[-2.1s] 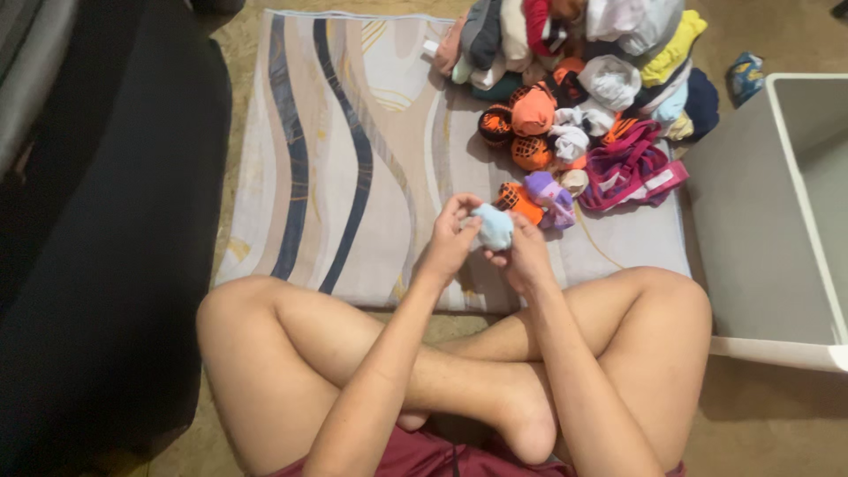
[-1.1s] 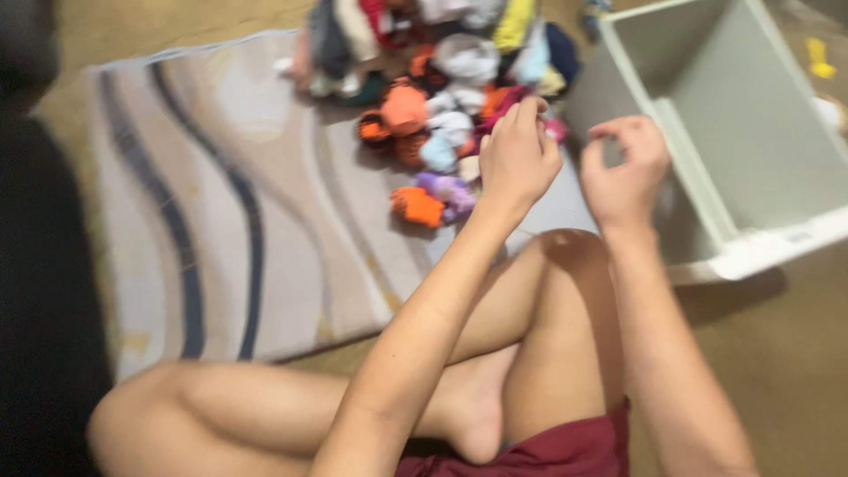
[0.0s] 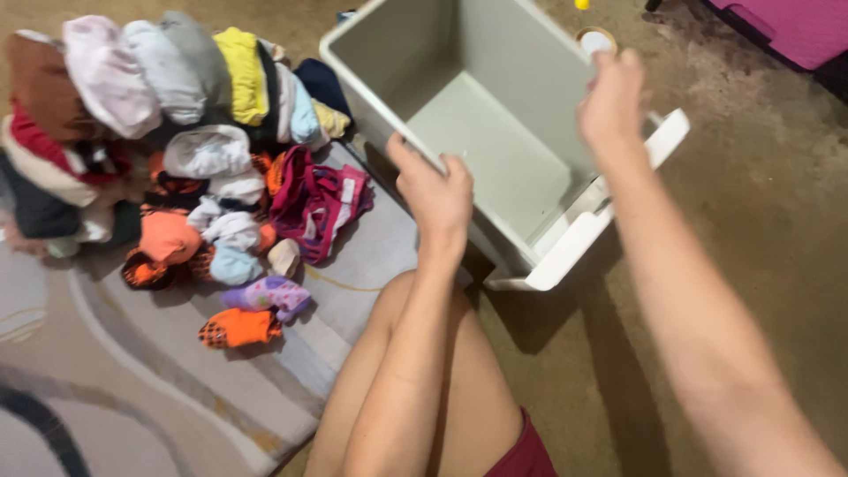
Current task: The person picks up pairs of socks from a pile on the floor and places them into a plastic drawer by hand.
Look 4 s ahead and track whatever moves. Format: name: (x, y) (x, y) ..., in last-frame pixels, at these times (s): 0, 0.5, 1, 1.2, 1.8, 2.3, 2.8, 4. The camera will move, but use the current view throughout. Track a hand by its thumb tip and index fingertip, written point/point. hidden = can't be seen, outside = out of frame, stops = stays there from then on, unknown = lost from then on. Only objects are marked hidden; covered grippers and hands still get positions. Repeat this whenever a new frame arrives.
plastic drawer: (497, 139) (375, 170) outside outside outside outside outside outside
black and orange sock ball: (146, 270) (146, 270) (146, 270) (146, 270) (146, 270) (146, 270) (146, 270) outside
salmon and black rolled socks: (168, 236) (168, 236) (168, 236) (168, 236) (168, 236) (168, 236) (168, 236) outside
left hand: (443, 155)/(405, 126) (204, 151)/(185, 108) outside outside outside outside outside outside
right hand: (602, 90)/(597, 57) (508, 43)/(509, 9) (55, 322)/(60, 295) outside (5, 407)/(8, 396) (5, 407)/(22, 397) (106, 369)/(93, 368) outside

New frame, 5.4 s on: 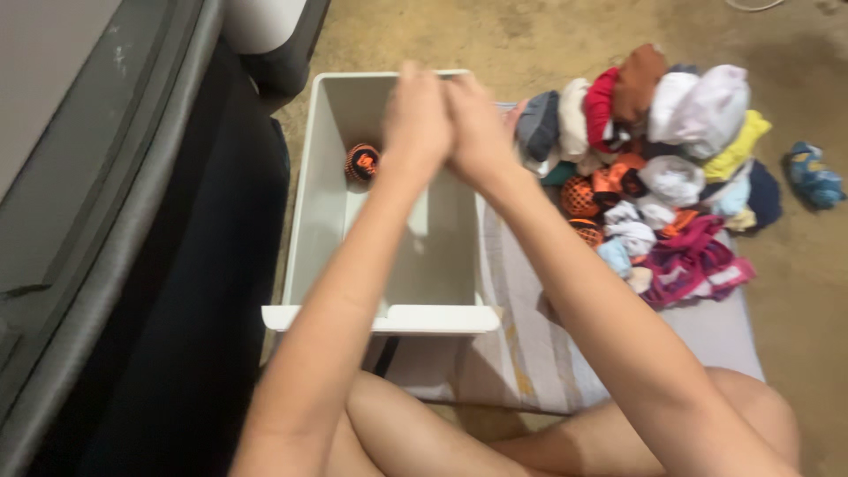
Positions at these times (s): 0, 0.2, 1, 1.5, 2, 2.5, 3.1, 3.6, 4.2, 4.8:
light blue rolled socks: (615, 257) (615, 257) (615, 257) (615, 257) (615, 257) (615, 257) hidden hidden hidden (524, 278)
orange socks with black stripes: (586, 233) (580, 240) (560, 265) (516, 196) (386, 126) (418, 141) (416, 148) stops
bright orange patterned socks: (589, 315) (589, 315) (589, 318) (571, 254) (410, 136) hidden hidden (443, 161) stops
white socks with black trim: (628, 232) (628, 232) (628, 232) (628, 232) (628, 232) (628, 232) (600, 235) (579, 238) (567, 259) (524, 223)
purple rolled socks: (617, 303) (617, 303) (617, 303) (617, 303) (617, 303) (617, 303) (609, 299) (602, 296) (579, 302) (577, 266)
beige rolled socks: (640, 278) (640, 278) (640, 278) (640, 278) (640, 278) (640, 278) (640, 278) (597, 270) (580, 258) (555, 242)
left hand: (439, 98)/(437, 94) (575, 177)/(572, 164) (573, 279)/(547, 245) (540, 206)/(501, 170) (398, 128)/(369, 124) (420, 136)/(410, 133) (467, 165)/(477, 147) (576, 309)/(583, 240) (562, 307)/(577, 262) (545, 281)/(531, 226)
right hand: (429, 126)/(435, 93) (570, 212)/(583, 182) (585, 325)/(589, 304) (560, 260)/(577, 232) (425, 150)/(420, 129) (425, 170)/(431, 140) (504, 163)/(507, 150) (597, 321)/(616, 266) (580, 317)/(579, 291) (549, 271)/(561, 237)

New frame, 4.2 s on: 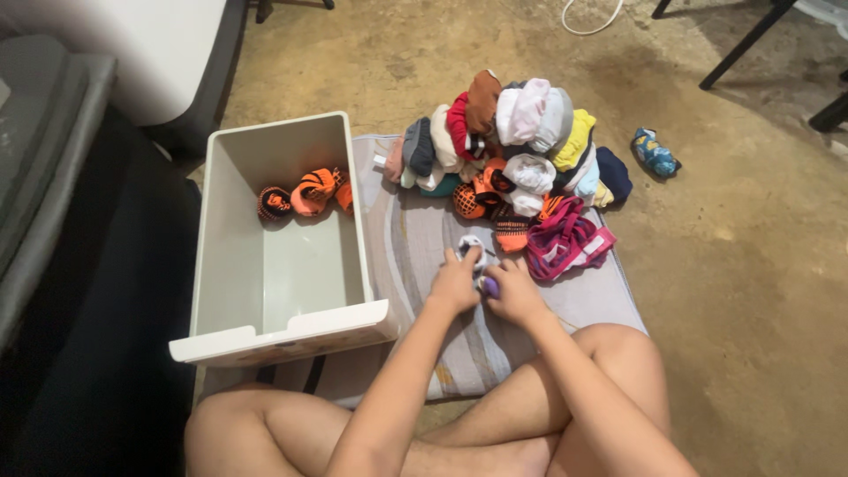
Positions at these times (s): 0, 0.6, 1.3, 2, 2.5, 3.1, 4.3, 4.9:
light blue rolled socks: hidden (397, 265) hidden hidden (262, 237) stops
white socks with black trim: (469, 249) (384, 214) (251, 177) stops
purple rolled socks: (490, 285) (444, 243) (292, 206) (315, 239) (299, 239) stops
beige rolled socks: (467, 242) (426, 229) (319, 187) (322, 199) (325, 208) stops
orange socks with black grid: (468, 201) (468, 201) (468, 201) (468, 201) (468, 201) hidden (268, 205) (282, 201)
salmon socks with black tread: (511, 235) (511, 235) (511, 235) (511, 235) (511, 235) (497, 239) (290, 212) (303, 194)
left hand: (475, 293)/(479, 250) (414, 262)/(388, 217) (278, 208)/(258, 176) (276, 221)/(269, 165) (413, 152)/(409, 132) (477, 218)/(464, 189) (278, 221)/(244, 194) (278, 218)/(268, 194)
right hand: (492, 298)/(486, 275) (419, 254)/(420, 222) (298, 221)/(285, 189) (286, 214)/(282, 199) (429, 147)/(434, 141) (499, 250)/(494, 224) (304, 224)/(288, 191) (306, 220)/(298, 184)

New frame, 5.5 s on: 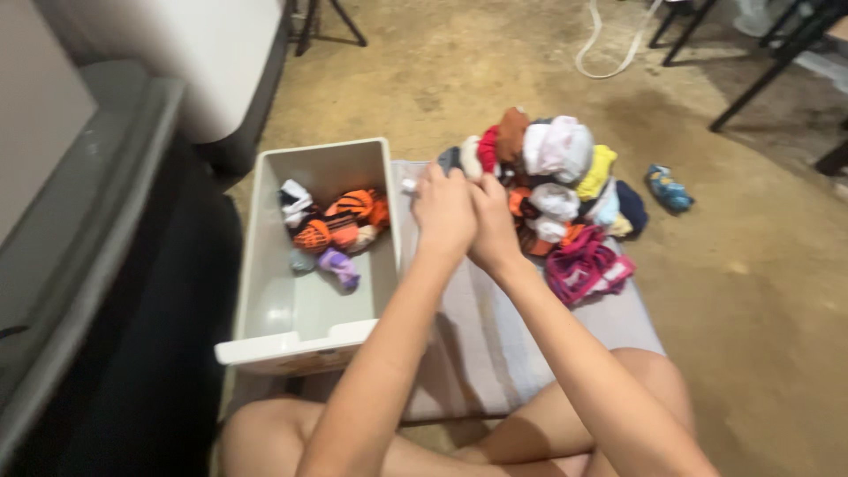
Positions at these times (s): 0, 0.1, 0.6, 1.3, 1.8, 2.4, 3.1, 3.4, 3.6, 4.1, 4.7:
small salmon and black socks: (478, 230) (477, 230) (475, 231) (505, 275) (404, 238) (346, 258) (296, 276) stops
white rolled socks: (554, 201) (554, 201) (554, 201) (527, 243) (419, 206) (364, 244) (323, 273) stops
salmon socks with black cuff: (519, 201) (519, 201) (519, 201) (519, 201) (519, 201) (519, 201) (519, 201) (508, 214) (508, 221) (509, 236) (398, 215)
salmon socks with dark bands: (534, 242) (534, 242) (534, 242) (534, 242) (534, 242) (534, 242) (534, 242) (527, 241) (523, 245) (516, 254) (438, 217)
left hand: (463, 195)/(454, 179) (493, 205)/(477, 178) (494, 255)/(481, 222) (504, 280)/(505, 262) (414, 243)/(405, 226) (323, 262)/(316, 256) (397, 215)/(389, 208) (497, 216)/(490, 201) (500, 241)/(502, 214) (499, 250)/(499, 226) (423, 239)/(412, 192)
right hand: (453, 213)/(457, 192) (481, 220)/(491, 202) (526, 259)/(543, 221) (525, 268)/(531, 253) (413, 241)/(428, 215) (328, 283)/(322, 273) (406, 230)/(393, 205) (525, 229)/(526, 210) (521, 253)/(523, 234) (523, 259)/(525, 236) (428, 243)/(444, 206)

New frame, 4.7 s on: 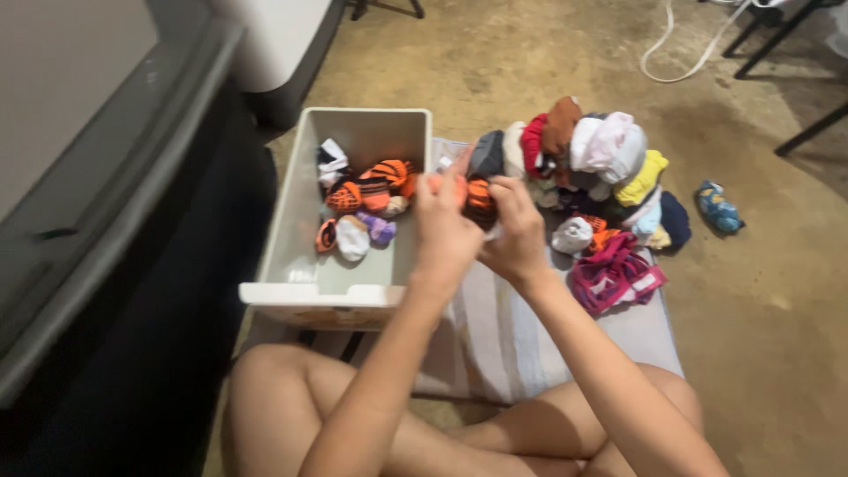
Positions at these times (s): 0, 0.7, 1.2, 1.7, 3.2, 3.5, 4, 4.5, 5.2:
salmon socks with black cuff: (443, 189) (322, 287) stops
salmon socks with dark bands: (480, 199) (349, 282) stops
orange tiger-striped socks: (600, 233) (600, 233) (600, 233) (606, 236) (353, 224) (345, 237) (331, 260) stops
orange rolled socks: hidden hidden hidden hidden (369, 225) (378, 248) (392, 287) stops
left hand: (460, 219)/(457, 169) (332, 295)/(327, 282) (394, 204)/(388, 194) (597, 227)/(594, 219) (357, 236)/(344, 208) (356, 273)/(343, 241) (391, 201)/(386, 189) (582, 268)/(563, 256) (589, 264)/(567, 244)
right hand: (465, 223)/(488, 187) (356, 304)/(352, 286) (394, 223)/(393, 205) (599, 235)/(608, 228) (368, 238)/(373, 207) (377, 279)/(379, 264) (392, 207)/(393, 197) (609, 261)/(627, 249) (621, 267)/(627, 264)

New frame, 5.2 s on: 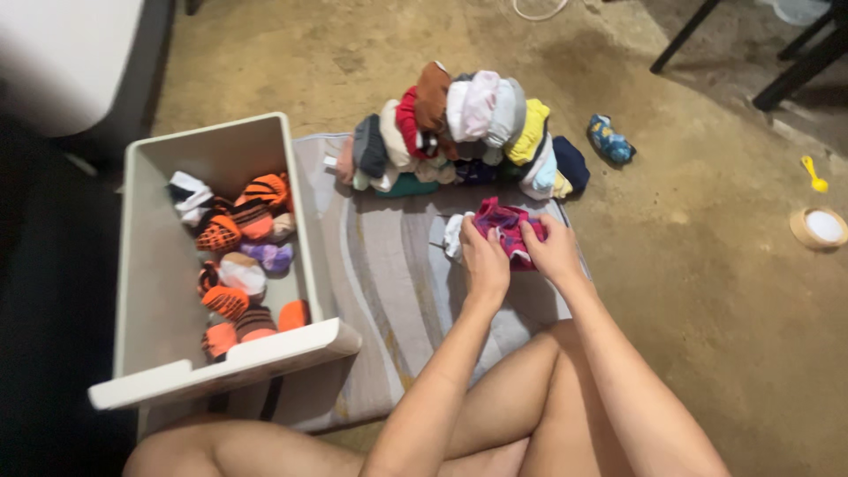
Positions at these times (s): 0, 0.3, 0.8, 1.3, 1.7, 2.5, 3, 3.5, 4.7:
magenta patterned garment: (507, 233) (434, 205) (200, 220) (271, 279) (281, 280) (249, 288) stops
brown folded garment: (432, 97) (432, 97) (432, 97) (432, 97) (432, 97) (432, 97) (430, 85) (438, 88) (178, 152)
pale pink folded garment: (476, 105) (476, 105) (476, 105) (476, 105) (476, 105) (476, 105) (485, 97) (474, 99) (219, 152)
left hand: (492, 230)/(467, 214) (418, 206)/(390, 189) (204, 218)/(178, 210) (274, 303)/(270, 294) (273, 298)/(278, 304) (341, 141)/(331, 136) (471, 97)/(409, 78) (450, 114)/(422, 83) (187, 172)/(148, 137)
right hand: (523, 224)/(529, 219) (453, 190)/(463, 187) (231, 201)/(244, 196) (288, 255)/(284, 253) (298, 259)/(300, 256) (424, 111)/(435, 91) (459, 132)/(508, 76) (457, 123)/(493, 76) (215, 170)/(236, 129)

